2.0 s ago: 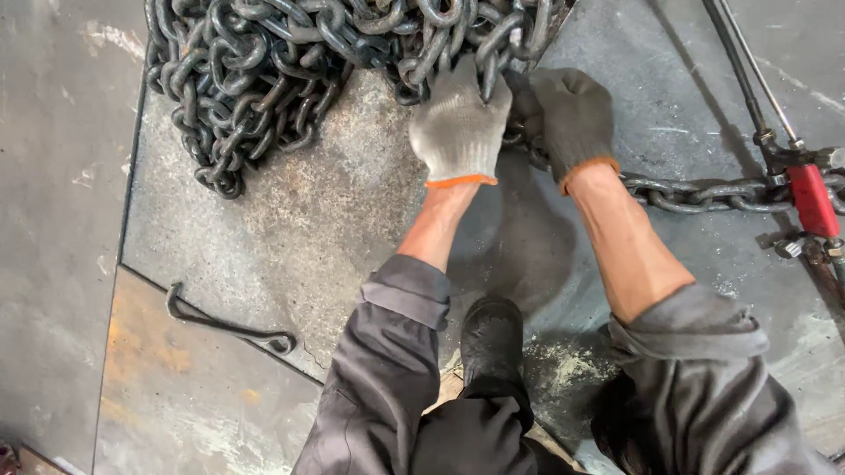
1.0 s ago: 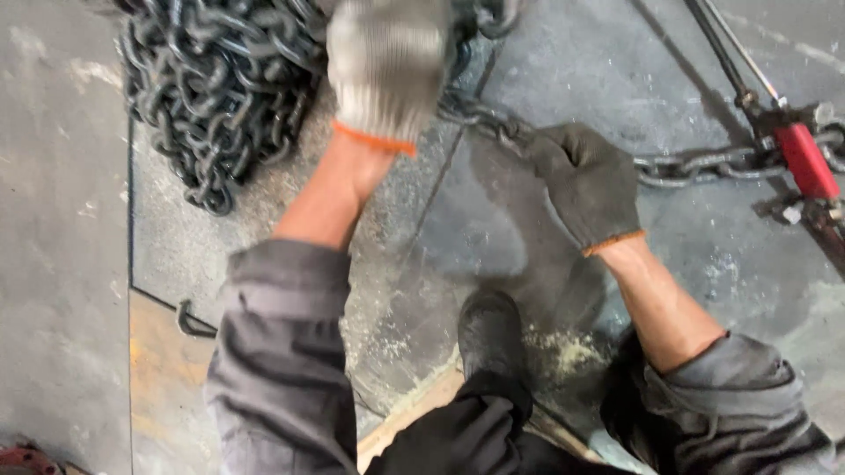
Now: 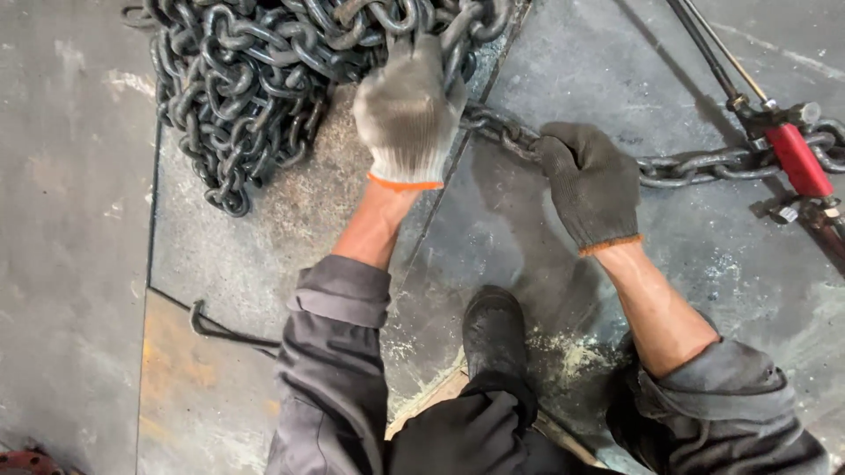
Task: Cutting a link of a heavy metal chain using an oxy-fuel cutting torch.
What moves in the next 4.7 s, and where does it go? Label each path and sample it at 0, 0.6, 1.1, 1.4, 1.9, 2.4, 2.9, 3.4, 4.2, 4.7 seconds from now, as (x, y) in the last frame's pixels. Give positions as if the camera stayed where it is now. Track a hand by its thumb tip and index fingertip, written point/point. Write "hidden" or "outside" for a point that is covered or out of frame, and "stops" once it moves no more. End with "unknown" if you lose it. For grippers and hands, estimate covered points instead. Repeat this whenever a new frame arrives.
heavy dark metal chain: (337, 46) (339, 57) (356, 66) (361, 60) (362, 66) stops
red-handled cutting torch with hoses: (790, 145) (790, 145) (790, 145) (788, 151) (752, 152) (613, 219) (576, 224) (568, 223) (568, 212) (630, 237)
small purple lighter: hidden hidden hidden hidden hidden hidden (549, 322) (543, 318) (545, 314) (557, 245)
left hand: (453, 66)/(433, 39) (489, 79)/(459, 78) (473, 88)/(475, 96) (461, 92)/(447, 106) (413, 116)/(376, 147) (615, 353)/(613, 317) (565, 321)/(551, 316) (567, 324)/(555, 303) (569, 319)/(561, 296) (560, 242)/(561, 241)
right hand: (548, 140)/(547, 131) (618, 155)/(628, 131) (740, 143)/(754, 122) (772, 163)/(830, 143) (739, 184)/(761, 197) (612, 242)/(606, 252) (577, 250)/(577, 254) (570, 251)/(570, 254) (550, 224)/(562, 236) (601, 246)/(611, 264)

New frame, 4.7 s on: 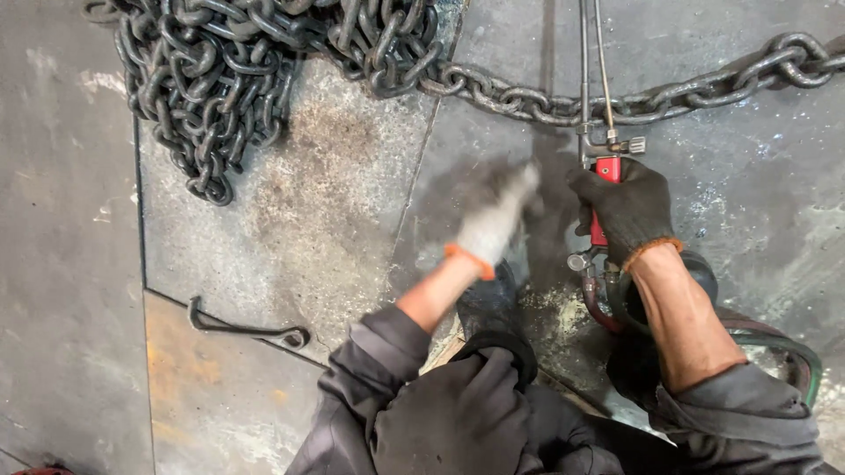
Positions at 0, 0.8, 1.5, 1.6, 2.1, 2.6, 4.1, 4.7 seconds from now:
red-handled cutting torch with hoses: (607, 172) (623, 170) (624, 168) (621, 170) (629, 172) (632, 199) (629, 188) (608, 188)
small purple lighter: (532, 181) (542, 84) (553, 93) (551, 87) (543, 61) outside (565, 115) (564, 267)
left hand: (533, 174)/(536, 179) (545, 46)/(547, 25) (556, 63)/(555, 50) (551, 56)/(547, 51) (553, 30)/(560, 27) outside (591, 102)/(590, 120) (599, 276)/(559, 274)
right hand: (573, 174)/(585, 191) (587, 175)/(597, 187) (603, 170)/(588, 173) (600, 170)/(585, 176) (596, 172)/(597, 191) (595, 195)/(598, 218) (606, 186)/(601, 201) (580, 190)/(581, 196)

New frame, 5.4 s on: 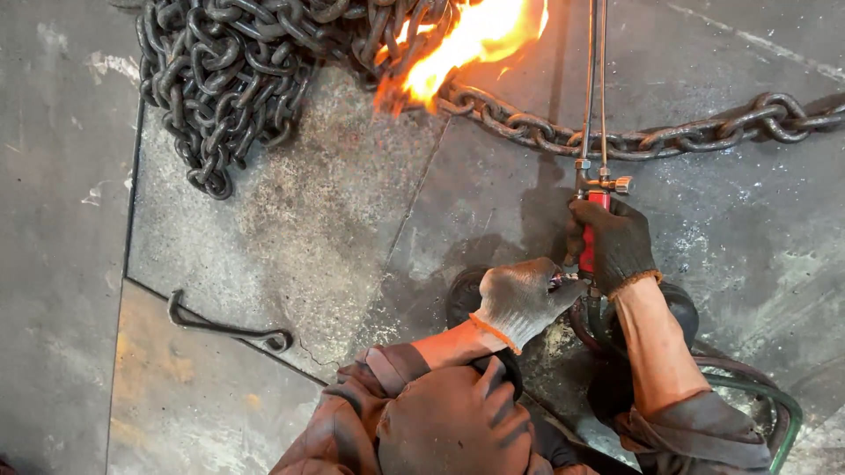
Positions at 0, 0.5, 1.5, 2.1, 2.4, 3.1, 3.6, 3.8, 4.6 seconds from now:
heavy dark metal chain: (337, 37) (337, 37) (326, 68) (293, 93) stops
red-handled cutting torch with hoses: (598, 205) (599, 207) (611, 214) (602, 213) (603, 214) (596, 205) (589, 194) (597, 195) (587, 187)
small purple lighter: (554, 281) (550, 282) (419, 122) (457, 146) hidden hidden hidden hidden hidden
left hand: (586, 287)/(554, 288) (586, 290)/(558, 274) (439, 127)/(424, 122) (482, 148)/(450, 143) (480, 191)/(493, 197) (590, 236)/(581, 173) (599, 207)/(604, 164) (604, 216)/(609, 171) (600, 211)/(600, 164)
right hand: (576, 203)/(576, 209) (573, 205)/(577, 211) (572, 208)/(584, 210) (577, 211)/(600, 197) (580, 209)/(598, 195) (595, 201)/(612, 195) (581, 194)/(605, 187) (589, 197)/(612, 187) (583, 188)/(610, 192)

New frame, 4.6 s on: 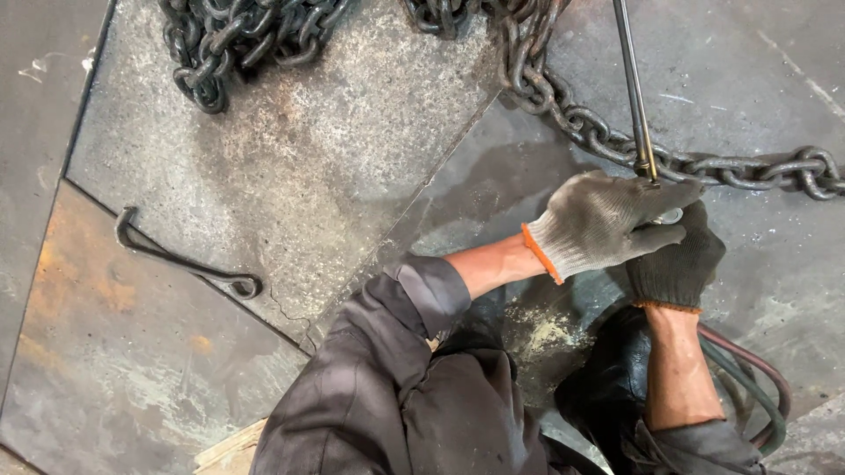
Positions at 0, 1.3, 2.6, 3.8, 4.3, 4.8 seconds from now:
red-handled cutting torch with hoses: (656, 205) (651, 204) (645, 202) hidden (796, 247) outside
left hand: (681, 235)/(698, 186) (677, 227)/(686, 189) (669, 228)/(675, 192) (685, 356)/(679, 341) (745, 378)/(701, 337) (751, 341)/(710, 299)

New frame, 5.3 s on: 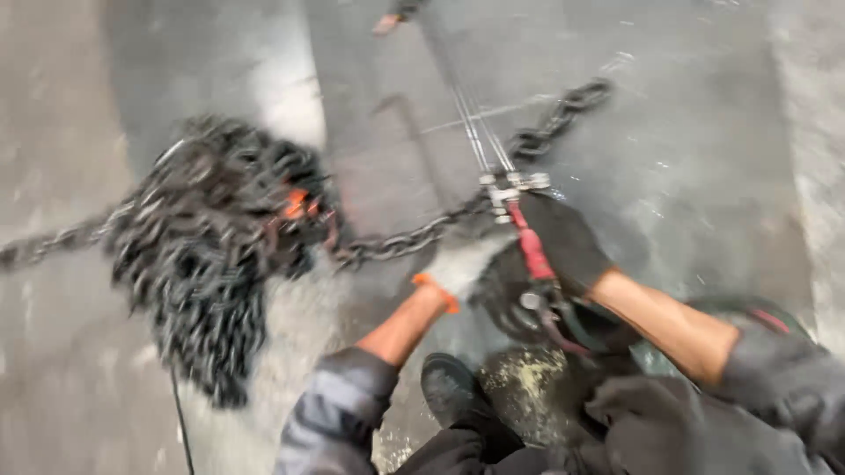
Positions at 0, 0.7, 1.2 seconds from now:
red-handled cutting torch with hoses: (516, 214) (486, 228) (457, 254)
left hand: (510, 233)/(507, 220) (476, 232)/(486, 249) (435, 284)/(448, 313)
right hand: (528, 200)/(518, 221) (492, 219)/(482, 238) (451, 253)/(458, 268)

